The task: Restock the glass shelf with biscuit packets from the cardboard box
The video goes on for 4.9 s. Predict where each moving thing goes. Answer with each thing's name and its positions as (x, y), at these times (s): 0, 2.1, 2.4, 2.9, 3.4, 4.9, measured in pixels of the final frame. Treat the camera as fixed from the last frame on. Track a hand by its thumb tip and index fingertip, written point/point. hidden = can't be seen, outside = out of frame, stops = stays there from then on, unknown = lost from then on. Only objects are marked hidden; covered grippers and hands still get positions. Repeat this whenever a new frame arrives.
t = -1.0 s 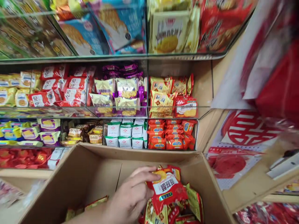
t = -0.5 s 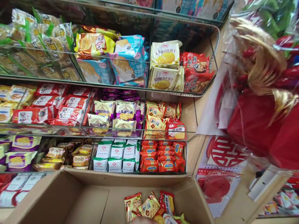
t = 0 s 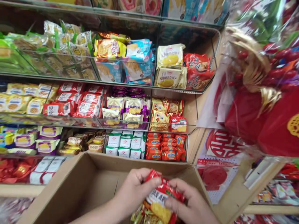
red walnut biscuit packet: (161, 198) (178, 110) (178, 110) (178, 110) (178, 110) hidden
red walnut biscuit packet: hidden outside outside (164, 185) (165, 172) (174, 107)
right hand: (166, 200)/(163, 194) (174, 167)/(175, 169) outside (171, 171)/(170, 178) (177, 160)/(174, 170) (178, 106)/(179, 105)

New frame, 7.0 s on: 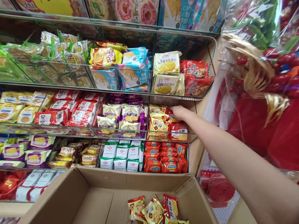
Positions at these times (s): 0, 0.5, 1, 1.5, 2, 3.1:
red walnut biscuit packet: (171, 206) (171, 206) (171, 206) (171, 206) hidden (161, 198)
right hand: (171, 117)/(170, 112) (175, 115)/(173, 110) (174, 164)/(171, 162) outside unknown

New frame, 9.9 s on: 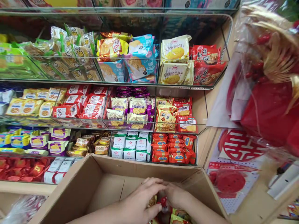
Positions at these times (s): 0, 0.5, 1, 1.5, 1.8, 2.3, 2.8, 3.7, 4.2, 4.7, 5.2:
red walnut biscuit packet: (164, 203) (166, 172) (172, 163) (184, 107) (180, 110) (179, 110) (179, 110) (181, 109) stops
left hand: (159, 208)/(168, 189) (160, 156)/(164, 167) (159, 146)/(169, 151) (182, 123)/(177, 107) (186, 122)/(176, 105) (185, 114)/(172, 101) (182, 114)/(173, 102) (180, 112)/(175, 102) (177, 119)/(179, 107) (141, 174)/(153, 168) outside/(138, 206)
right hand: (167, 202)/(163, 197) (173, 161)/(172, 167) (178, 163)/(176, 149) (190, 107)/(190, 99) (186, 109)/(184, 100) (181, 113)/(185, 99) (182, 113)/(186, 100) (187, 108)/(188, 98) (188, 108)/(188, 100) (186, 133)/(184, 128) (149, 212)/(148, 191)

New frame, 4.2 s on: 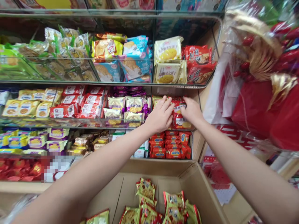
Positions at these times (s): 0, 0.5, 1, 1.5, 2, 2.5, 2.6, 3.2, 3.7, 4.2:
gold biscuit packet: (147, 189) (147, 189) (145, 190) (138, 183) (161, 160) (163, 157) (163, 156) (170, 154) (176, 153) (191, 109)
left hand: (172, 115)/(174, 103) (139, 167)/(150, 161) (131, 216)/(138, 196) (138, 177)/(139, 178) (150, 146)/(150, 156) (148, 142)/(149, 151) (147, 141)/(149, 149) (153, 143)/(156, 149) (158, 139)/(162, 145) (176, 121)/(170, 110)
right hand: (184, 104)/(183, 96) (180, 127)/(178, 123) (148, 201)/(147, 183) (142, 186)/(142, 172) (172, 149)/(169, 153) (164, 161)/(171, 143) (163, 160)/(174, 139) (185, 143)/(182, 151) (187, 151)/(191, 142) (195, 112)/(199, 102)

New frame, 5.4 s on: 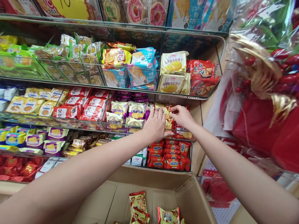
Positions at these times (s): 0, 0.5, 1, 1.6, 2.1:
gold biscuit packet: (138, 202) (138, 202) (138, 202) (138, 206) (132, 200)
left hand: (175, 133)/(165, 113) (177, 130)/(168, 110) (174, 130)/(169, 111) (119, 223)/(125, 211) (130, 204)/(126, 200)
right hand: (170, 114)/(171, 112) (174, 116)/(171, 112) (184, 138)/(181, 132) (141, 207)/(146, 207) (136, 197)/(141, 199)

